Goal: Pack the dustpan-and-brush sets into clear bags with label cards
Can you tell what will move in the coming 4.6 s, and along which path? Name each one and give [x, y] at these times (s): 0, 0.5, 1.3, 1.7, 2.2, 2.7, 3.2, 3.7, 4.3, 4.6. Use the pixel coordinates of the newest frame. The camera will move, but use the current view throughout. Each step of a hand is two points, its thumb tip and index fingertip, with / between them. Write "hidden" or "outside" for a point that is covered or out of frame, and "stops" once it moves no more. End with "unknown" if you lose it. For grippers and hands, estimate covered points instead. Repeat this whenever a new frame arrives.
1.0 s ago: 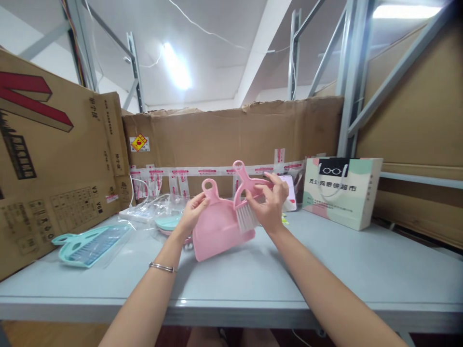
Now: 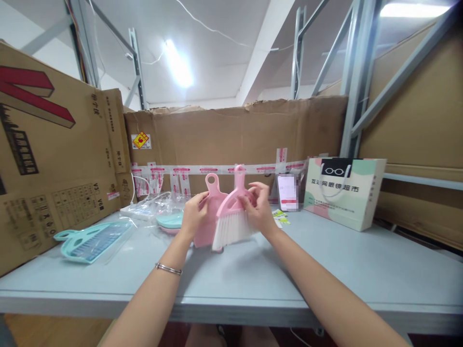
pink dustpan: [208, 222] [205, 227] [221, 220] [222, 221] [224, 221] [225, 220] [225, 221] stops
pink brush with white bristles: [234, 212] [225, 219] [223, 216] [223, 216] [225, 216] [225, 216] [226, 216] stops
left hand: [210, 200]/[213, 193] [213, 201]/[217, 195] [224, 207]/[225, 197] [222, 205]/[221, 201] [222, 205]/[224, 199] stops
right hand: [242, 196]/[247, 187] [231, 205]/[229, 204] [230, 205]/[231, 201] [230, 203]/[228, 199] [230, 201]/[225, 198] [229, 201]/[225, 196] [229, 200]/[225, 196] [228, 204]/[224, 199] [228, 201]/[224, 199] [228, 196]/[223, 197]

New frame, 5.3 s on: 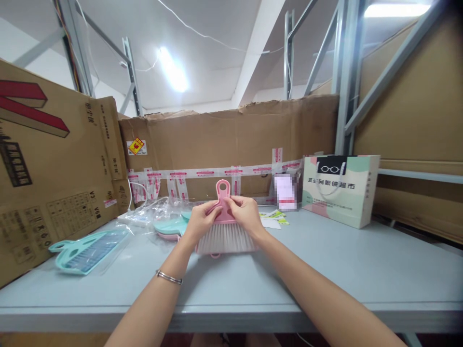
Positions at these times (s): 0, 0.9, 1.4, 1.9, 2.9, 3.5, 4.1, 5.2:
pink dustpan: [225, 227] [220, 228] [220, 224] [215, 214] [208, 205] [226, 200] [245, 192] [225, 215]
pink brush with white bristles: [225, 224] [220, 222] [220, 220] [213, 210] [205, 204] [223, 197] [241, 190] [221, 213]
yellow-green label card: hidden hidden hidden [262, 221] [219, 218] [232, 204] [246, 199] [233, 215]
clear plastic bag: hidden hidden hidden hidden hidden [149, 215] [174, 211] [182, 204]
left hand: [222, 208]/[224, 206] [218, 211]/[217, 205] [212, 209]/[214, 200] [199, 197]/[200, 199] [193, 197]/[194, 202] [191, 196]/[194, 193] [174, 215]/[185, 215] [181, 203]/[183, 205]
right hand: [224, 198]/[223, 208] [225, 208]/[224, 206] [229, 209]/[227, 200] [253, 210]/[257, 205] [221, 214]/[225, 214] [232, 206]/[234, 203] [246, 200]/[249, 196] [235, 215]/[232, 207]

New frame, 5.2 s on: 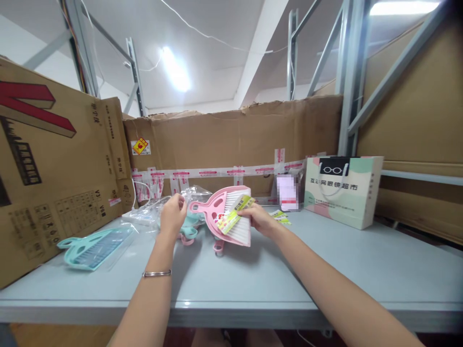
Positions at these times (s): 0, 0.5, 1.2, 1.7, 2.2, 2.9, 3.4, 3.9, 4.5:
pink dustpan: [226, 214] [224, 209] [222, 207] [227, 199] [229, 204] [224, 207] [222, 207] [223, 206] [224, 196]
pink brush with white bristles: [223, 212] [219, 207] [217, 203] [223, 196] [227, 200] [223, 204] [221, 203] [222, 203] [223, 193]
yellow-green label card: [234, 214] [231, 210] [233, 208] [234, 203] [231, 207] [227, 210] [225, 205] [224, 206] [226, 198]
clear plastic bag: [184, 202] [196, 192] [209, 194] [221, 195] [227, 200] [223, 206] [221, 203] [223, 206] [224, 198]
left hand: [184, 202]/[185, 204] [202, 202]/[203, 204] [224, 213]/[225, 215] [222, 202]/[218, 198] [223, 210]/[218, 200] [216, 210]/[218, 204] [212, 206]/[209, 206] stops
right hand: [237, 214]/[234, 206] [232, 212]/[230, 205] [226, 213]/[228, 206] [233, 205]/[236, 198] unknown

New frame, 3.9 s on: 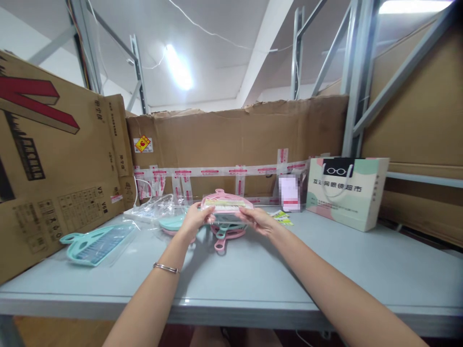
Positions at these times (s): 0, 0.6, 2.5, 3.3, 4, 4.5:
pink dustpan: [226, 205] [228, 195] [333, 231] [336, 234] stops
pink brush with white bristles: [226, 201] [226, 192] [329, 227] stops
yellow-green label card: [227, 205] [229, 197] [335, 232] [337, 233] stops
clear plastic bag: [226, 204] [228, 197] [337, 235] [342, 242] stops
teal dustpan: [171, 223] [171, 223] [179, 220] [218, 216] [222, 216] [218, 209]
left hand: [218, 205]/[213, 204] [216, 204]/[215, 203] [197, 215]/[206, 209] [186, 195]/[182, 201] [212, 200]/[215, 201] [205, 199]/[205, 197]
right hand: [238, 209]/[239, 207] [242, 200]/[241, 198] [350, 222]/[365, 233] [244, 189]/[241, 183] [235, 198]/[236, 201] unknown

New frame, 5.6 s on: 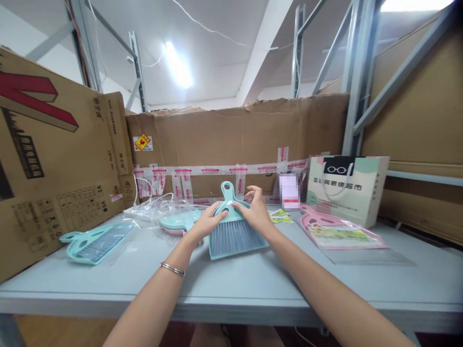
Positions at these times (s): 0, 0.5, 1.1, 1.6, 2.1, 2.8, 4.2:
teal dustpan: [236, 231] [242, 240] [237, 245] [226, 220] [225, 219] [221, 210] [235, 207]
teal brush with blue bristles: [234, 224] [240, 233] [235, 238] [224, 213] [223, 213] [215, 209] [231, 204]
yellow-green label card: [279, 216] [279, 216] [279, 216] [264, 216] [253, 212] [223, 198] [240, 206]
left hand: [230, 211]/[232, 205] [235, 215]/[236, 217] [231, 212]/[226, 225] [218, 204]/[216, 202] [217, 203]/[214, 200] [208, 201]/[207, 201] [178, 214]/[173, 207]
right hand: [234, 203]/[242, 191] [233, 207]/[235, 213] [227, 213]/[231, 220] [267, 221]/[266, 213] unknown

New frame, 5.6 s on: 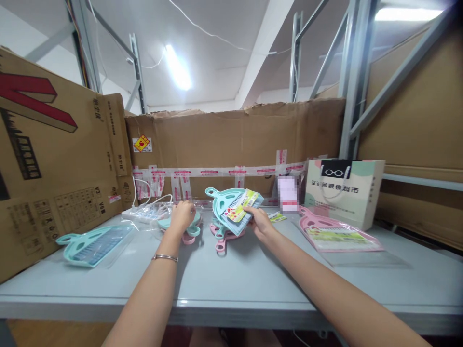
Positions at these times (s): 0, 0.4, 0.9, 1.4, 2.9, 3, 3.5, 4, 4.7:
teal dustpan: [236, 209] [230, 217] [230, 212] [235, 206] [223, 208] [222, 207] [227, 203] [228, 200] [227, 196]
teal brush with blue bristles: [231, 206] [226, 215] [227, 209] [231, 203] [221, 205] [221, 205] [226, 199] [227, 197] [226, 191]
yellow-green label card: [242, 206] [238, 211] [236, 210] [241, 205] [222, 207] [222, 207] [227, 202] [229, 200] [228, 198]
clear plastic bag: [184, 209] [189, 206] [216, 201] [228, 201] [221, 207] [221, 206] [227, 201] [228, 202] [227, 198]
left hand: [194, 212]/[197, 212] [191, 204]/[193, 205] [218, 213]/[220, 217] [225, 206]/[222, 204] [208, 208]/[206, 208] [208, 206]/[207, 208] [216, 210]/[212, 211] [219, 213]/[218, 198] [215, 202]/[212, 191]

